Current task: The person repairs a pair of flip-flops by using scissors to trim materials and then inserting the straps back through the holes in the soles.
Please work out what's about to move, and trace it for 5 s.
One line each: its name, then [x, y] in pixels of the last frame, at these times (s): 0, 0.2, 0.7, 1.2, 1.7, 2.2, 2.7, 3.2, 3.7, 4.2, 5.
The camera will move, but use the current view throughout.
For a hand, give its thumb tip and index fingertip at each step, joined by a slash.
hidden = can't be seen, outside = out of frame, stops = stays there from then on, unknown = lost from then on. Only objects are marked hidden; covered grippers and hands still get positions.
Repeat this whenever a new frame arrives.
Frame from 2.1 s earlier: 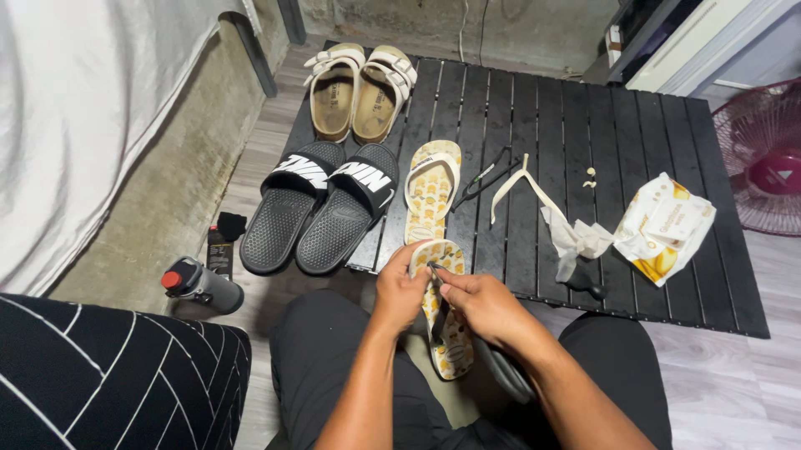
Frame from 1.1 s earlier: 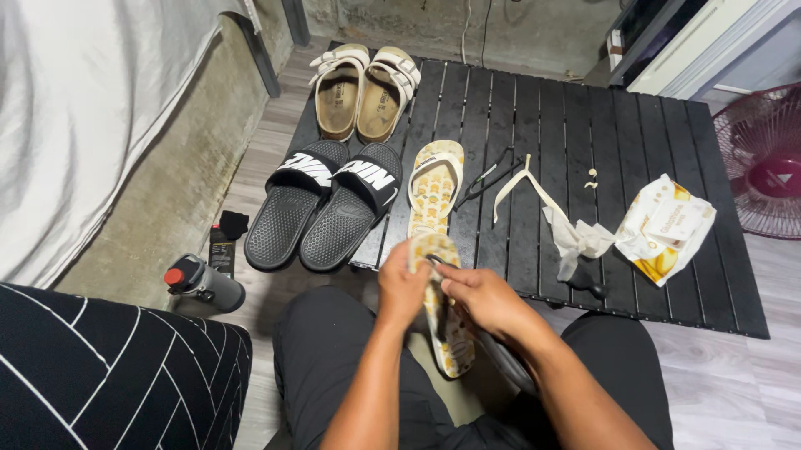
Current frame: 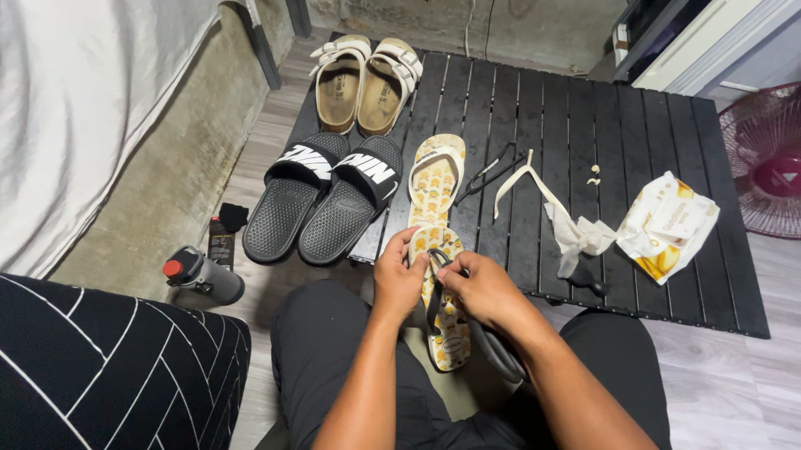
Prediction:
black-handled scissors: [489, 342] [489, 342] [484, 344] [478, 342] [483, 327] [487, 342] [530, 277] [551, 270] stops
left hand: [426, 254]/[420, 229] [426, 253]/[417, 228] [424, 253]/[420, 233] [422, 257]/[423, 237] [426, 259]/[426, 236] [421, 260]/[425, 235] [406, 249]/[400, 229] [405, 252]/[401, 232] [419, 257]/[414, 240] [419, 245]/[416, 237] [413, 246]/[411, 238]
right hand: [442, 276]/[448, 284] [441, 276]/[447, 285] [438, 276]/[445, 284] [432, 271]/[442, 279] [433, 263]/[443, 273] [439, 279]/[444, 282] [518, 262]/[522, 231] [484, 236]/[485, 218] [439, 251]/[435, 242] [428, 253]/[437, 260] [431, 263]/[437, 269]

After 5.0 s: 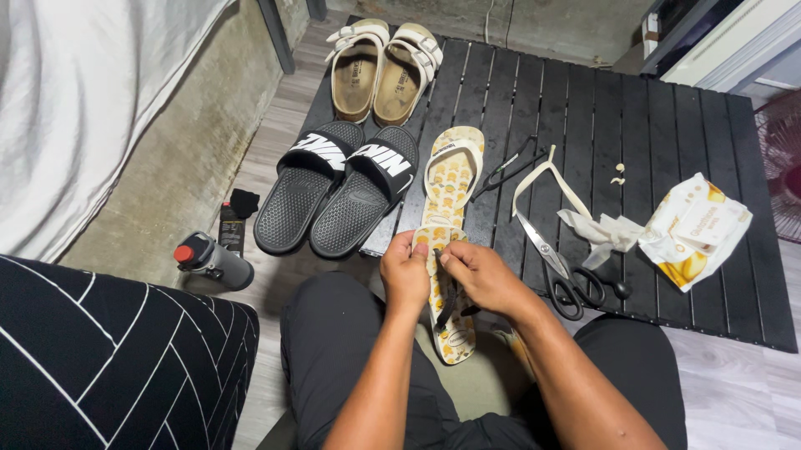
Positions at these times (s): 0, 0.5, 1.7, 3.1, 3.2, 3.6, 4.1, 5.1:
yellow patterned flip-flop with black strap: [446, 295] [450, 291] [506, 232] [506, 209] [506, 209] [502, 222] [504, 222] [509, 224]
crumpled white wipe: [605, 234] [605, 234] [605, 234] [480, 239] [476, 251] [515, 189] [530, 212] [514, 183]
left hand: [424, 241]/[422, 232] [443, 244]/[446, 233] [480, 223]/[477, 195] [471, 260]/[465, 216] [467, 262]/[465, 211] [483, 284]/[491, 247] [484, 287]/[494, 246] [501, 275]/[491, 248]
right hand: [442, 259]/[448, 266] [457, 243]/[455, 252] [561, 226]/[556, 213] [483, 271]/[474, 247] [482, 274]/[476, 257] [522, 217]/[522, 188] [523, 233]/[519, 209] [550, 181]/[540, 165]

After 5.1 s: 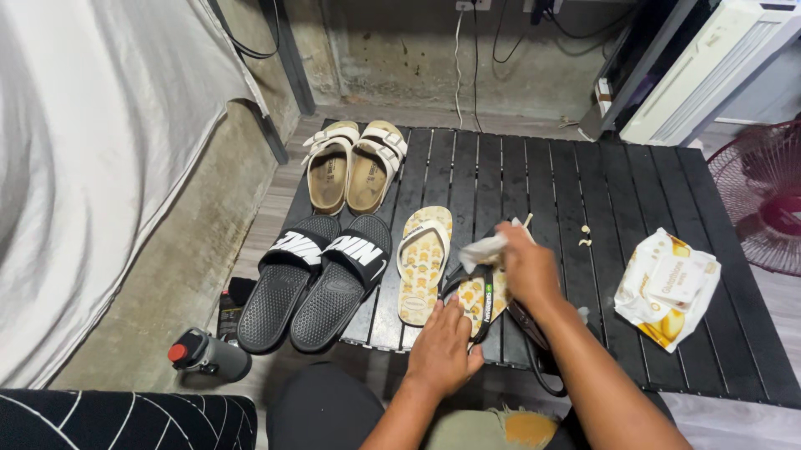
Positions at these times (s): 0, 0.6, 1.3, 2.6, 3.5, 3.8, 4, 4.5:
crumpled white wipe: [484, 250] [506, 266] [485, 310] [451, 326] [464, 287] [446, 340] [451, 308] [437, 355]
left hand: [478, 348]/[465, 320] [477, 343]/[464, 322] [460, 332]/[458, 307] [472, 366]/[467, 332] [455, 344]/[477, 293] [460, 370]/[457, 340] [466, 338]/[464, 312] [442, 390]/[448, 367]
right hand: [511, 250]/[501, 234] [495, 303]/[481, 277] [496, 326]/[493, 313] [507, 340]/[499, 295] [518, 346]/[494, 312] [516, 345]/[494, 316] [511, 341]/[492, 318] [510, 336]/[486, 306]

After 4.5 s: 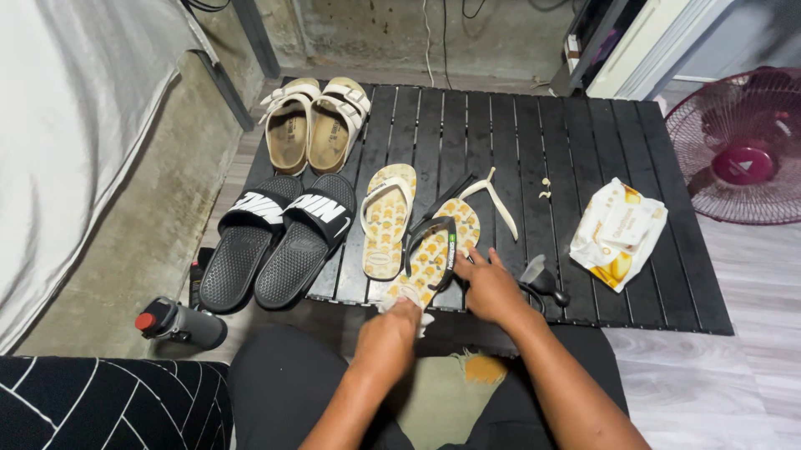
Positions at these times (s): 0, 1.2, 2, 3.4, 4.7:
yellow patterned flip-flop with black strap: [433, 254] [449, 247] [422, 238] [419, 251] [425, 265]
crumpled white wipe: [403, 306] hidden [415, 215] [519, 159] [519, 159]
black strap-inserting tool: [544, 280] [544, 280] [544, 280] [552, 263] [453, 178]
left hand: [408, 338]/[414, 317] [436, 248]/[453, 245] [427, 249]/[409, 215] [409, 228]/[420, 232] [410, 255]/[422, 222]
right hand: [474, 287]/[452, 260] [464, 298]/[458, 280] [450, 254]/[449, 239] [537, 267]/[556, 257] [447, 191]/[453, 159]

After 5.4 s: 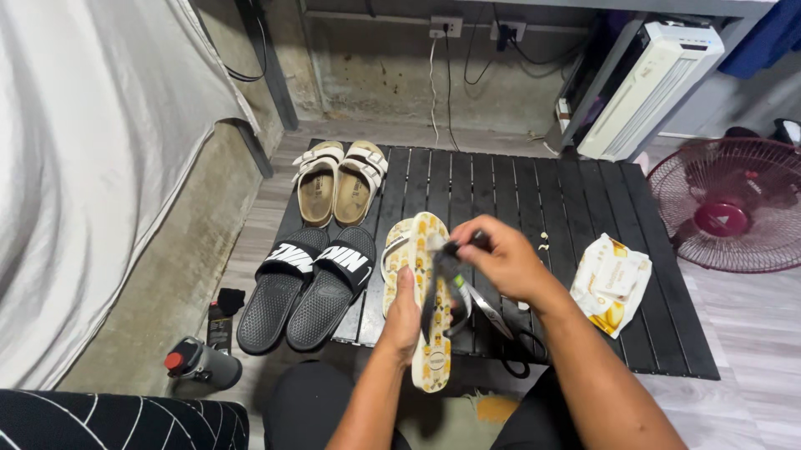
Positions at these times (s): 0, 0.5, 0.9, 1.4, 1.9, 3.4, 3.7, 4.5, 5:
yellow patterned flip-flop with black strap: [431, 301] [437, 295] [428, 285] [417, 276] [437, 281] [439, 304] [437, 298] [451, 259] [488, 187]
black strap-inserting tool: [463, 246] [466, 246] [457, 273] [469, 302] [489, 256] [472, 264] [479, 261] [478, 261] [517, 192]
left hand: [402, 268]/[447, 284] [404, 262]/[448, 265] [398, 257]/[434, 251] [388, 251]/[425, 247] [417, 261]/[427, 239] [440, 263]/[444, 258] [445, 258]/[442, 255] [445, 260]/[433, 246] [478, 223]/[458, 188]
right hand: [463, 253]/[461, 243] [458, 250]/[456, 242] [447, 282]/[449, 269] [455, 314]/[450, 301] [463, 272]/[473, 233] [455, 268]/[452, 272] [456, 266]/[455, 271] [461, 265]/[463, 271] [503, 187]/[508, 174]

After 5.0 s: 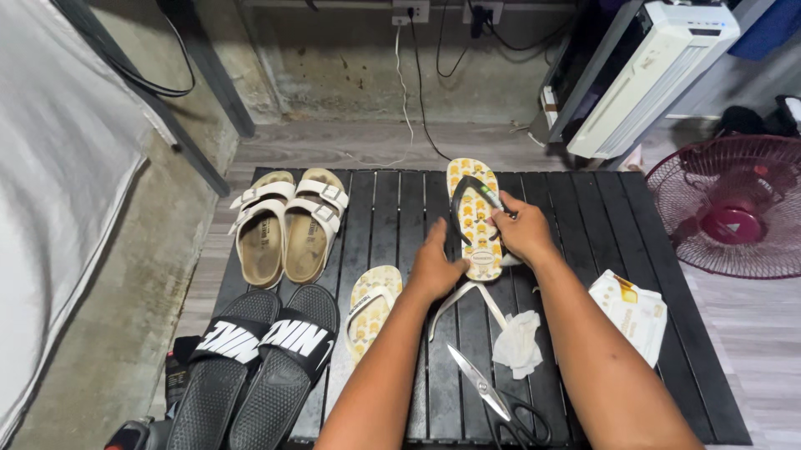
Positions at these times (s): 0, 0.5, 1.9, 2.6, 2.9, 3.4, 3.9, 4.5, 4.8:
yellow patterned flip-flop with white strap: [368, 319] [368, 319] [368, 319] [368, 319] [368, 319] [368, 319] [368, 319] [394, 343] [390, 359]
crumpled white wipe: [518, 344] [518, 344] [518, 344] [517, 353] [538, 346] [556, 357] stops
black strap-inserting tool: [511, 215] hidden [557, 304] stops
loose white strap: [476, 284] [476, 284] [476, 284] [476, 284] [473, 281] [533, 256] [580, 250] [580, 271] [580, 271]
loose black strap: [447, 303] [447, 303] [447, 303] [450, 286] [452, 295] [517, 296] [492, 294] [440, 277] [440, 277]
left hand: [466, 261]/[440, 218] [455, 290]/[460, 274] [454, 365]/[456, 327] [436, 309]/[440, 292] [443, 301]/[433, 291] [503, 311]/[512, 275] [491, 292]/[489, 266] [415, 303]/[398, 263] [385, 327]/[384, 302]
right hand: [494, 213]/[500, 194] [485, 242]/[499, 224] outside [505, 372]/[514, 337] [542, 345]/[539, 331] [556, 257]/[552, 246] [546, 270]/[556, 247] [535, 284]/[537, 268] [498, 401]/[505, 376]

